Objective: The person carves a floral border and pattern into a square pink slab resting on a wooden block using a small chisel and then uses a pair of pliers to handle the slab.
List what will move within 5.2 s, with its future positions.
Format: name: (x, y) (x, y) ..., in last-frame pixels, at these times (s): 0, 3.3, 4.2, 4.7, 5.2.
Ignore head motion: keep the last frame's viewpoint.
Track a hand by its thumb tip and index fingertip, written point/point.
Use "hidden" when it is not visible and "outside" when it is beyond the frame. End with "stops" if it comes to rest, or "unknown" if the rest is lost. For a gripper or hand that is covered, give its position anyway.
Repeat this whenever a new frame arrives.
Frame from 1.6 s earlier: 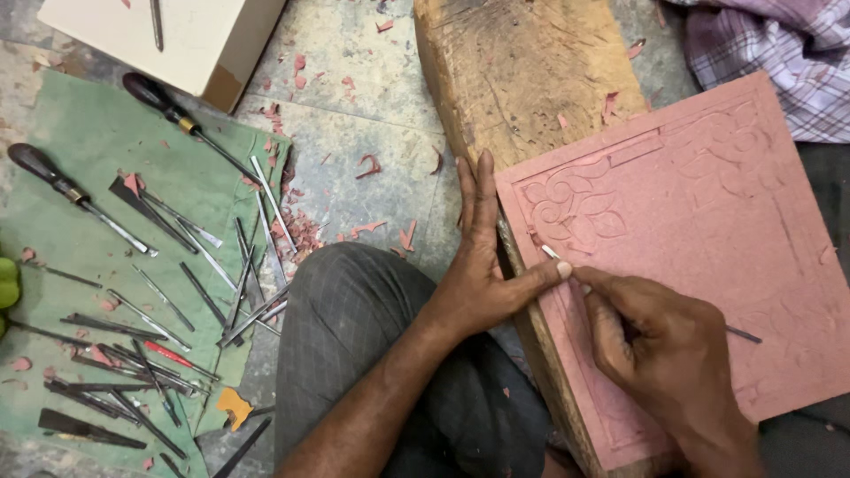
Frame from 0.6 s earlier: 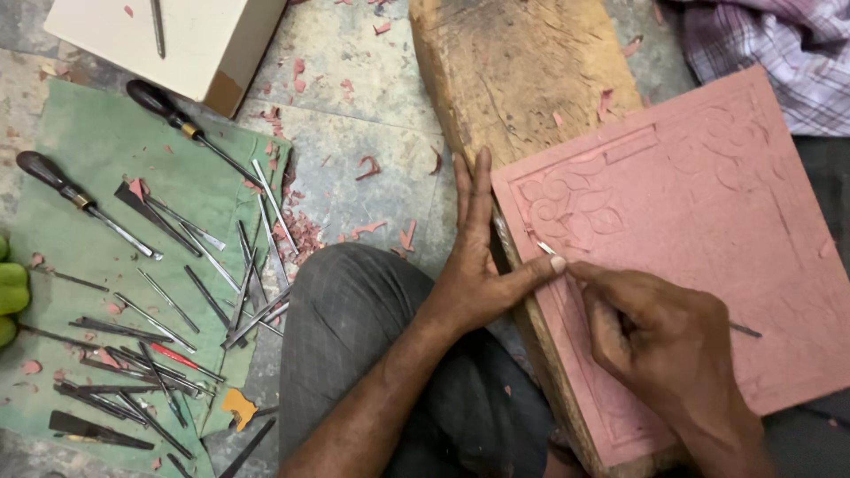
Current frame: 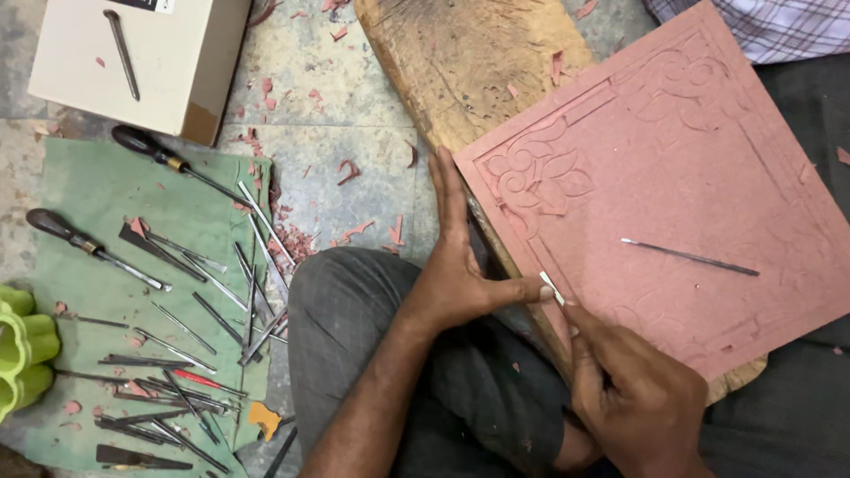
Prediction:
thin dark metal chisel: (574, 319) outside outside outside (727, 302)
left hand: (548, 294)/(436, 152) (288, 211)/(254, 181) (336, 314)/(296, 283) (339, 312)/(297, 283) (404, 340)/(334, 288)
right hand: (582, 334)/(575, 304) (709, 447)/(722, 449) (694, 457)/(726, 461) (694, 442)/(726, 450) (730, 280)/(736, 259)

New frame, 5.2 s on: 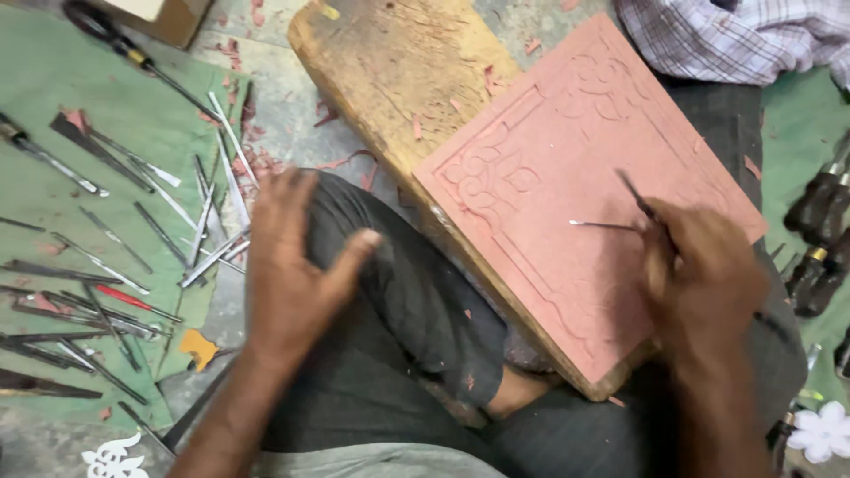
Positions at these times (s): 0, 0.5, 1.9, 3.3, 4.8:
thin dark metal chisel: (651, 215) (579, 167) stops
slender metal chisel with bright tip: (614, 226) (592, 209) (516, 196) (461, 201) (468, 203)
left hand: (368, 241)/(308, 177) (473, 220)/(378, 110) (452, 185)/(373, 94) (453, 202)/(382, 101) (449, 188)/(369, 91)
right hand: (652, 219)/(659, 200) (594, 215)/(599, 208) (506, 210)/(512, 187) (467, 216)/(462, 197) (470, 218)/(466, 198)

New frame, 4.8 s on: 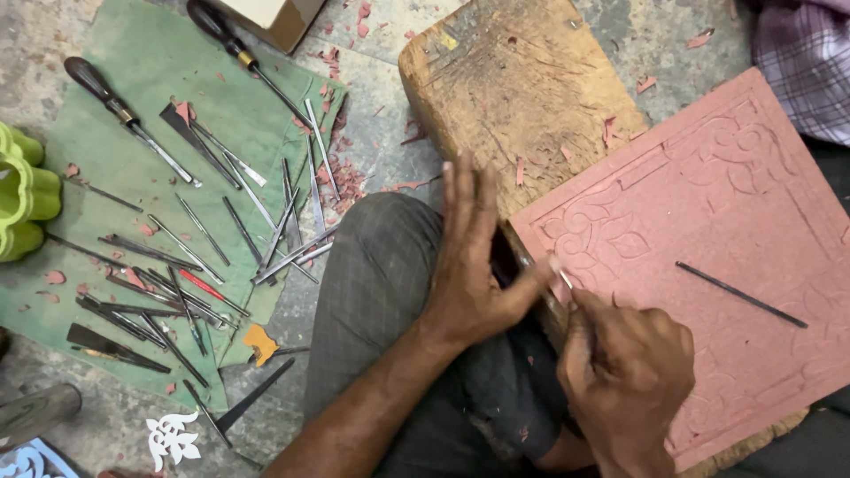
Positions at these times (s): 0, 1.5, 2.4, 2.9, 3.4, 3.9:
slender metal chisel with bright tip: (582, 303) (563, 286) (564, 285) (562, 282) (554, 272) (557, 281)
left hand: (552, 269)/(481, 166) (544, 270)/(475, 174) (465, 203)/(432, 152) (543, 270)/(444, 161) (535, 256)/(444, 161) (541, 266)/(442, 162)
right hand: (576, 310)/(575, 291) (557, 302)/(556, 276) (557, 295)/(558, 277) (557, 298)/(559, 272) (550, 285)/(549, 262) (554, 301)/(553, 273)

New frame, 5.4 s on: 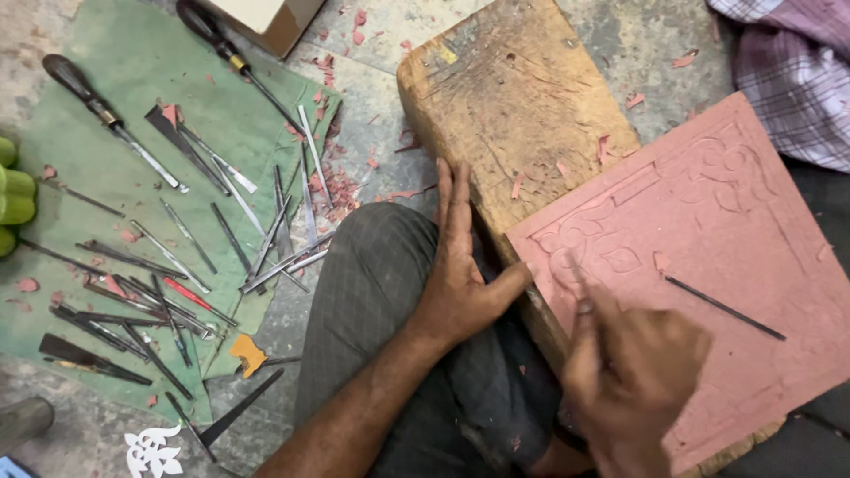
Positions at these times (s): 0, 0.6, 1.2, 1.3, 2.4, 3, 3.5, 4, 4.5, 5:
thin dark metal chisel: (725, 308) (725, 308) (727, 307) (729, 308) (598, 404) (589, 339) (569, 317) (563, 311) (570, 325) (561, 313)
slender metal chisel with bright tip: (590, 299) (656, 325) (675, 366) stops
left hand: (530, 268)/(457, 162) (537, 275)/(461, 166) (532, 271)/(462, 168) (533, 270)/(460, 166) (522, 360)/(526, 356) (540, 304)/(499, 190) (553, 286)/(503, 170) (550, 280)/(504, 172) stops
right hand: (585, 312)/(585, 287) (645, 346)/(657, 316) (738, 311)/(749, 300) (745, 314)/(756, 304) (584, 398)/(598, 401) (580, 340)/(591, 310) (558, 320)/(563, 295) (552, 313)/(564, 287) (562, 323)/(572, 286) (552, 308)/(556, 280)

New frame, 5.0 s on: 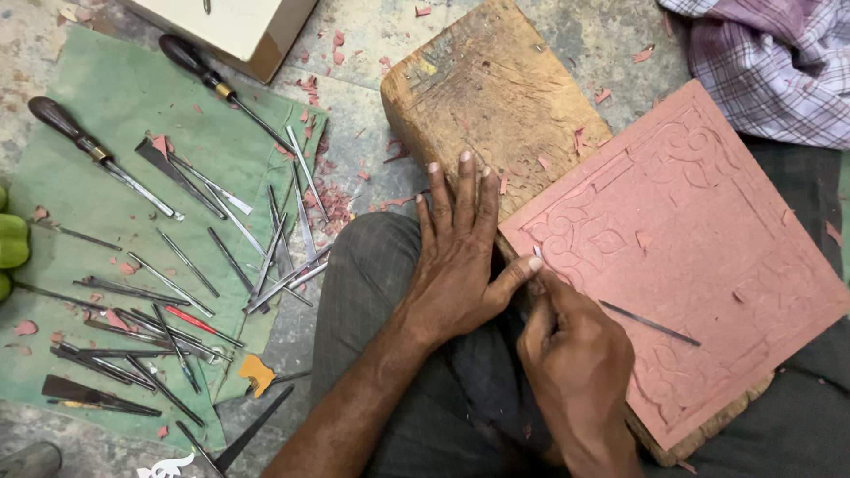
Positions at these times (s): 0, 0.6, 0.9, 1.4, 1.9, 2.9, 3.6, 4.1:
thin dark metal chisel: (554, 295) (552, 294) (548, 293) (556, 306) (570, 287) (563, 270) (555, 268) (654, 270)
left hand: (538, 264)/(489, 170) (539, 268)/(486, 170) (537, 262)/(488, 169) (537, 257)/(473, 162) (540, 261)/(474, 161) (541, 262)/(477, 159) (530, 255)/(478, 159) (554, 280)/(568, 249)
right hand: (543, 294)/(545, 268) (540, 303)/(545, 276) (539, 294)/(546, 263) (553, 307)/(556, 279) (554, 296)/(549, 268) (562, 282)/(547, 255) (555, 285)/(543, 253) (623, 321)/(638, 238)

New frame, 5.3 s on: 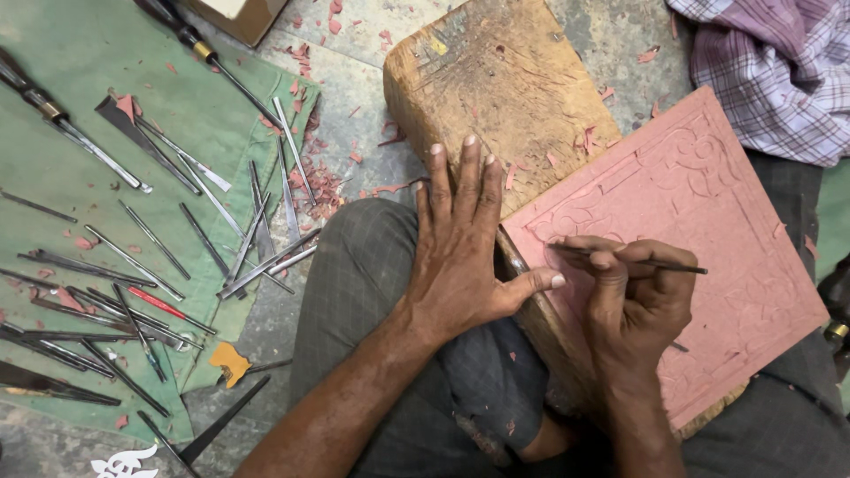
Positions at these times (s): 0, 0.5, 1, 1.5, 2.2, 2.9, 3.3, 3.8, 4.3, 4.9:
square pink carved slab: (668, 263) (668, 263) (668, 263) (668, 263) (668, 263) (668, 263) (668, 263) (662, 274) (643, 252) (645, 216)
worn wooden block: (529, 165) (529, 165) (529, 165) (529, 165) (529, 165) (529, 165) (529, 165) (529, 165) (529, 165) (595, 107)
thin dark metal chisel: (627, 258) (628, 258) (626, 261) (614, 258) (621, 256) (635, 252) (607, 256) outside (831, 265) hidden
slender metal chisel with bright tip: (679, 347) (679, 347) (679, 347) (679, 347) (679, 347) (679, 347) (679, 347) (679, 347) (679, 347) (668, 288)
left hand: (558, 284)/(492, 160) (558, 283)/(492, 160) (558, 285)/(493, 160) (561, 285)/(494, 160) (557, 288)/(494, 159) (552, 285)/(490, 158) (549, 282)/(493, 156) (589, 361)/(495, 258) (645, 342)/(516, 279) (641, 267)/(527, 200)
right hand: (607, 250)/(628, 249) (606, 248)/(629, 249) (606, 249)/(626, 249) (594, 248)/(613, 248) (599, 247)/(620, 248) (624, 241)/(645, 245) (584, 251)/(601, 245) outside outside/(821, 254) outside/(819, 256)

